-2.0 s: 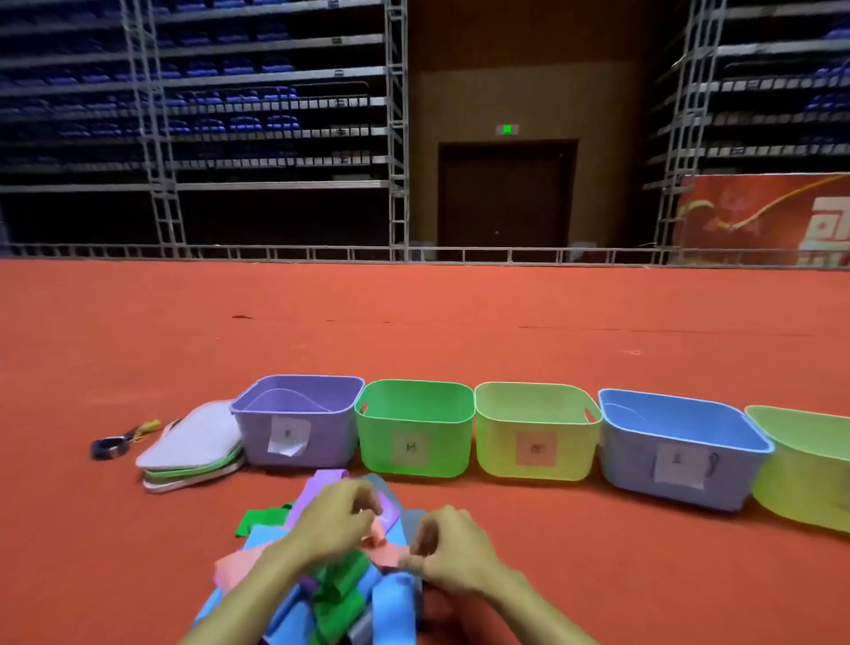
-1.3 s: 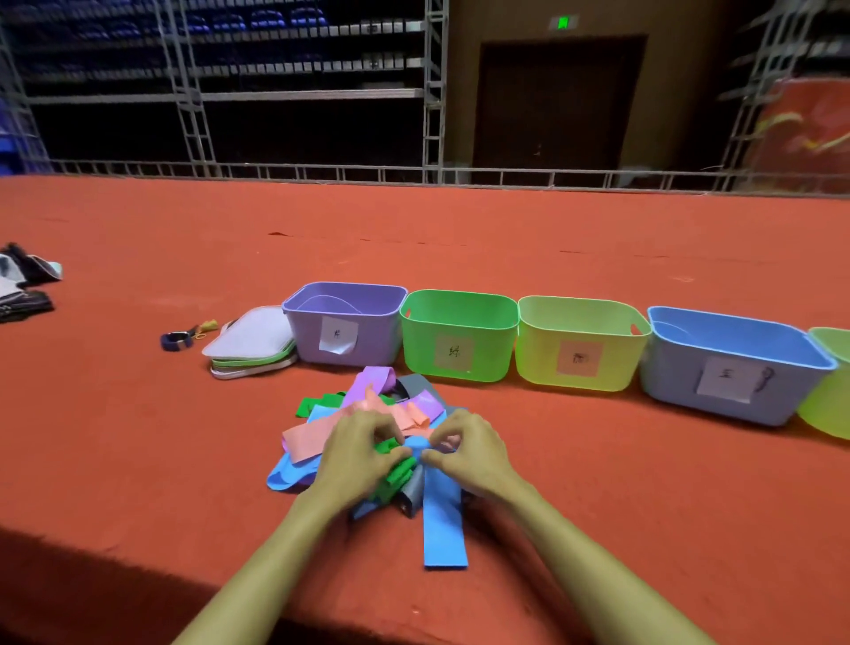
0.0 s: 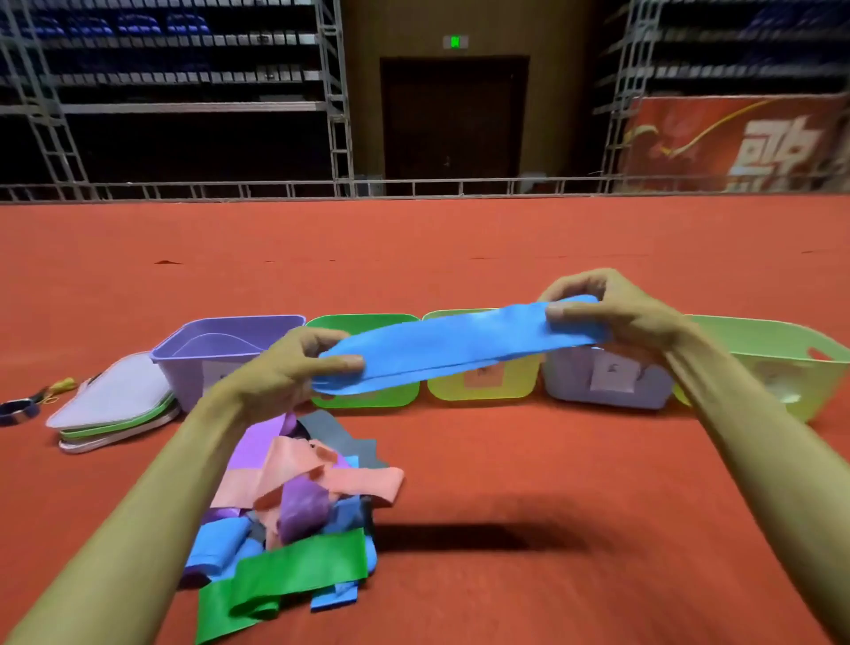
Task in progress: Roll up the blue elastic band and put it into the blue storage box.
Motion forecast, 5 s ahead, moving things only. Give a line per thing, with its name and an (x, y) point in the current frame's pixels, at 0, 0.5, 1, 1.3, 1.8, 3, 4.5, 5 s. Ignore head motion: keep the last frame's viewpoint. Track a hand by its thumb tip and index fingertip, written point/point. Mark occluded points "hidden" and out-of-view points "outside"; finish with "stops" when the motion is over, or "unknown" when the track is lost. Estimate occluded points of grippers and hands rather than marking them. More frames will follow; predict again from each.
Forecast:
blue elastic band: (454, 344) (491, 364) (486, 360) (496, 400) (488, 433) (488, 451) (501, 433) (485, 398)
left hand: (371, 366)/(367, 370) (378, 382)/(378, 358) (374, 349)/(355, 364) (384, 452)/(375, 435) (378, 449)/(370, 442) (382, 481)/(374, 467) (512, 306)/(511, 310) (493, 277)/(490, 307)
right hand: (542, 322)/(544, 318) (618, 342)/(607, 328) (613, 352)/(614, 342) (612, 362)/(614, 355) (594, 414)/(596, 411) (603, 419)/(606, 413) (521, 303)/(509, 296) (506, 302)/(510, 284)

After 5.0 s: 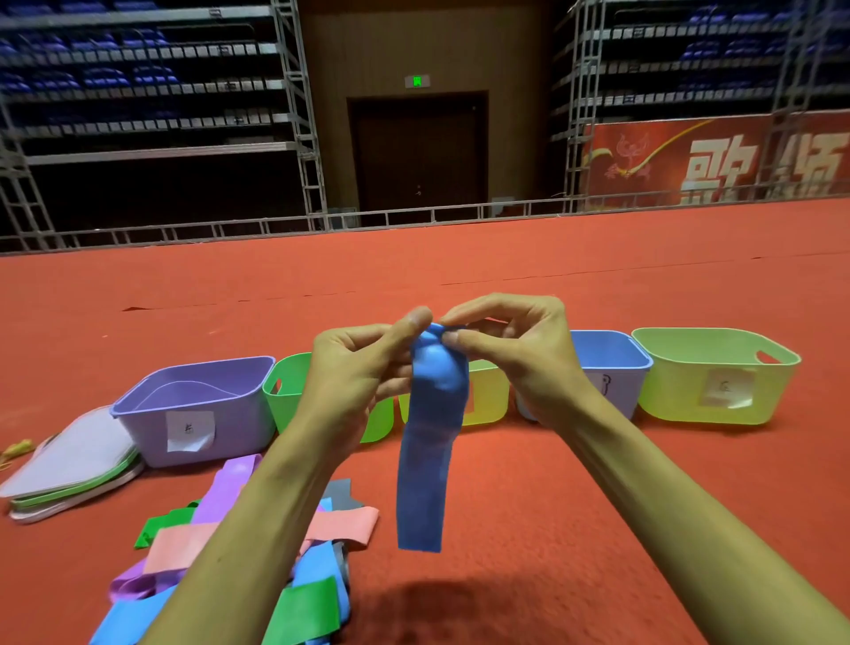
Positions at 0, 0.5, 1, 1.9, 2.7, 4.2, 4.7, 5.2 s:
blue elastic band: (430, 436) (449, 468) (463, 461) (434, 465) (433, 455) (461, 450) (451, 453) (451, 447)
left hand: (429, 318)/(431, 346) (438, 351)/(438, 335) (437, 356)/(440, 344) (437, 381)/(434, 352) (429, 368)/(429, 346) (458, 365)/(453, 346) (448, 352)/(453, 344) (452, 365)/(453, 343)
right hand: (448, 339)/(448, 323) (450, 339)/(452, 334) (457, 359)/(453, 348) (448, 368)/(444, 363) (442, 350)/(442, 347) (465, 354)/(463, 337) (465, 350)/(462, 329) (468, 344)/(455, 351)

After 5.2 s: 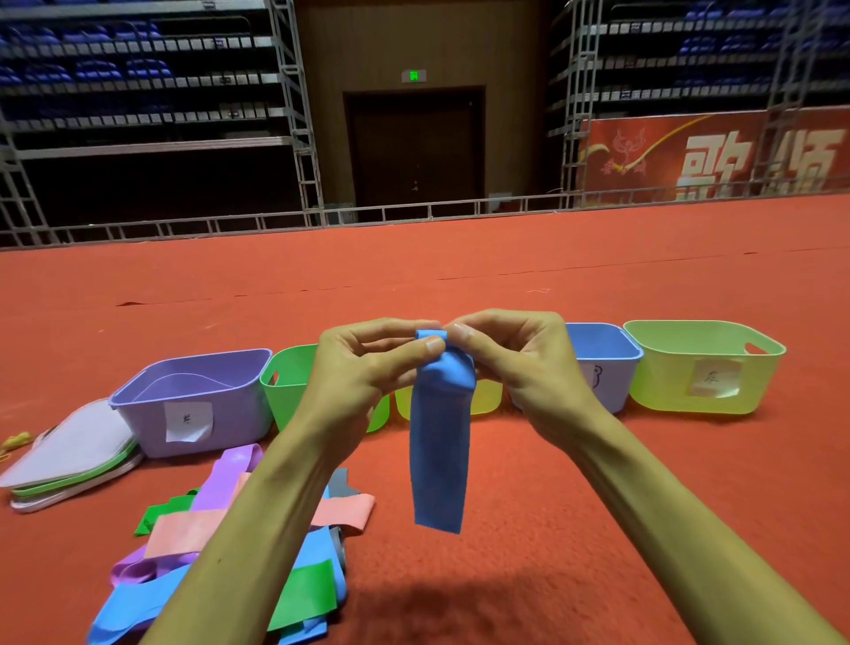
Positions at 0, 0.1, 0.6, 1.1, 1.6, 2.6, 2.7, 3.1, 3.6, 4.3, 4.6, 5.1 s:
blue elastic band: (441, 428) (441, 430) (430, 439) (438, 441) (441, 423) (442, 411) (440, 401) (433, 425) (440, 413) (448, 413) (464, 403) (455, 401)
left hand: (441, 350)/(443, 329) (447, 348)/(443, 329) (427, 350)/(430, 342) (436, 376)/(433, 342) (443, 349)/(445, 344) (433, 342)/(434, 343) (426, 347)/(432, 343) (428, 357)/(433, 337) (428, 351)/(433, 337) (430, 365)/(429, 335) (443, 363)/(441, 334) (444, 359)/(450, 345)
right hand: (458, 331)/(446, 337) (456, 331)/(445, 338) (452, 344)/(440, 334) (444, 347)/(442, 355) (448, 344)/(445, 336) (448, 344)/(443, 334) (445, 348)/(441, 334) (451, 342)/(442, 342) (457, 347)/(447, 331) (465, 347)/(453, 344) (470, 348)/(462, 344) (469, 355)/(458, 342)

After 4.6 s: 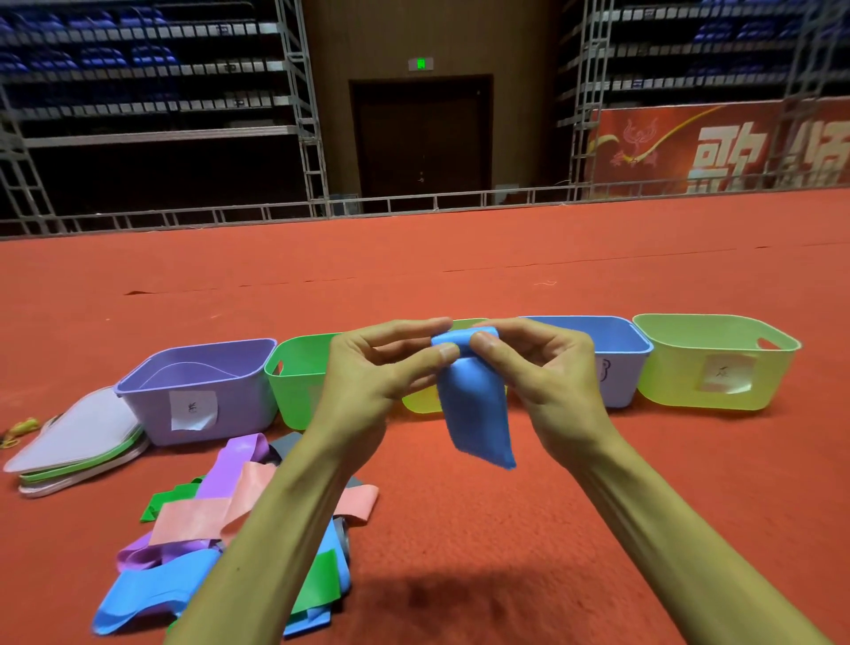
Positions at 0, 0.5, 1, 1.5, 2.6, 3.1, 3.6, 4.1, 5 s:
blue elastic band: (473, 395) (464, 394) (472, 386) (464, 385) (465, 381) (469, 380) (463, 378) (470, 366) (465, 359)
left hand: (452, 354)/(450, 324) (453, 350)/(459, 336) (463, 353)/(463, 326) (455, 346)/(461, 329) (459, 360)/(454, 335) (459, 348)/(460, 353) (465, 370)/(456, 340) (475, 364)/(462, 340) (469, 376)/(462, 337)
right hand: (479, 339)/(471, 335) (479, 346)/(467, 333) (479, 344)/(472, 328) (478, 348)/(468, 320) (475, 347)/(464, 337) (474, 355)/(466, 339) stops

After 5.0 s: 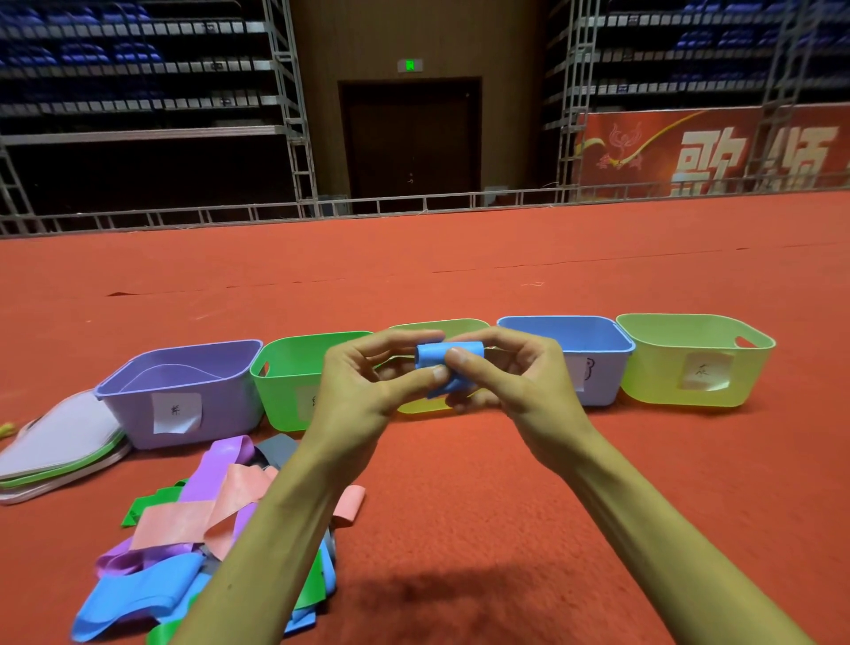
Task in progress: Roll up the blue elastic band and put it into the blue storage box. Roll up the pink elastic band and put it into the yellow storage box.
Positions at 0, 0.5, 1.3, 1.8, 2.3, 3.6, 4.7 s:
blue elastic band: (448, 359) (455, 356) (461, 361) (460, 348) (480, 375) (517, 354) hidden
left hand: (451, 376)/(445, 337) (444, 363)/(446, 349) (450, 370)/(450, 357) (443, 366)/(444, 337) (470, 387)/(468, 372) (517, 428)/(509, 419) (438, 446)/(446, 445)
right hand: (455, 355)/(447, 346) (460, 371)/(457, 344) (451, 369)/(444, 359) (470, 356)/(461, 342) (485, 377)/(472, 370) (514, 360)/(515, 353) (545, 330)/(539, 360)

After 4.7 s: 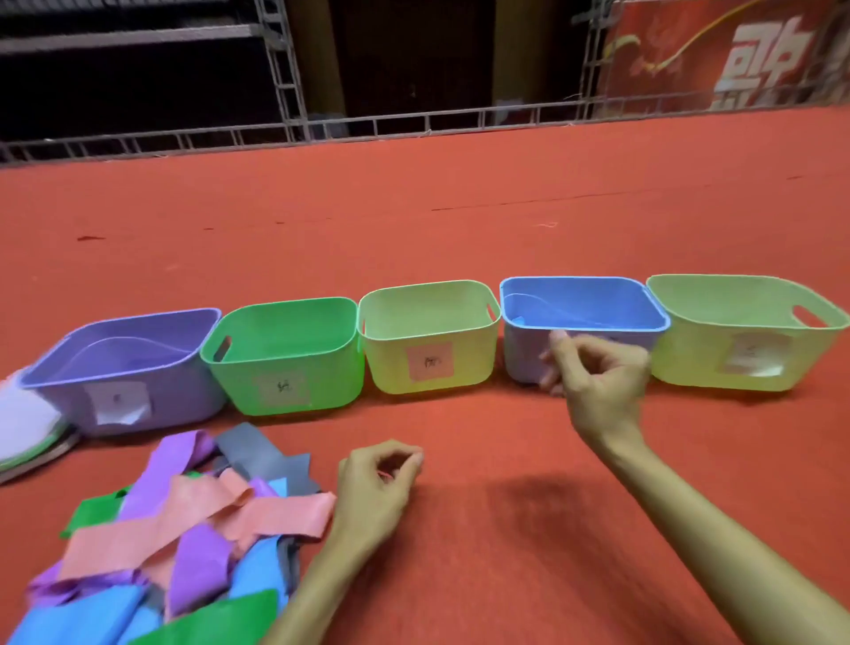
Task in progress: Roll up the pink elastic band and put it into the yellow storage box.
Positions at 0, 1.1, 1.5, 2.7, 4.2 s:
pink elastic band: (193, 508) (345, 447) (452, 426) (420, 427) (431, 520)
left hand: (417, 459)/(427, 460) (251, 495)/(349, 431) (429, 452)/(497, 473) (250, 527)/(274, 456) (432, 382)/(436, 355)
right hand: (558, 328)/(547, 366) (324, 430)/(338, 416) (541, 397)/(541, 369) (573, 393)/(588, 361) (488, 369)/(449, 357)

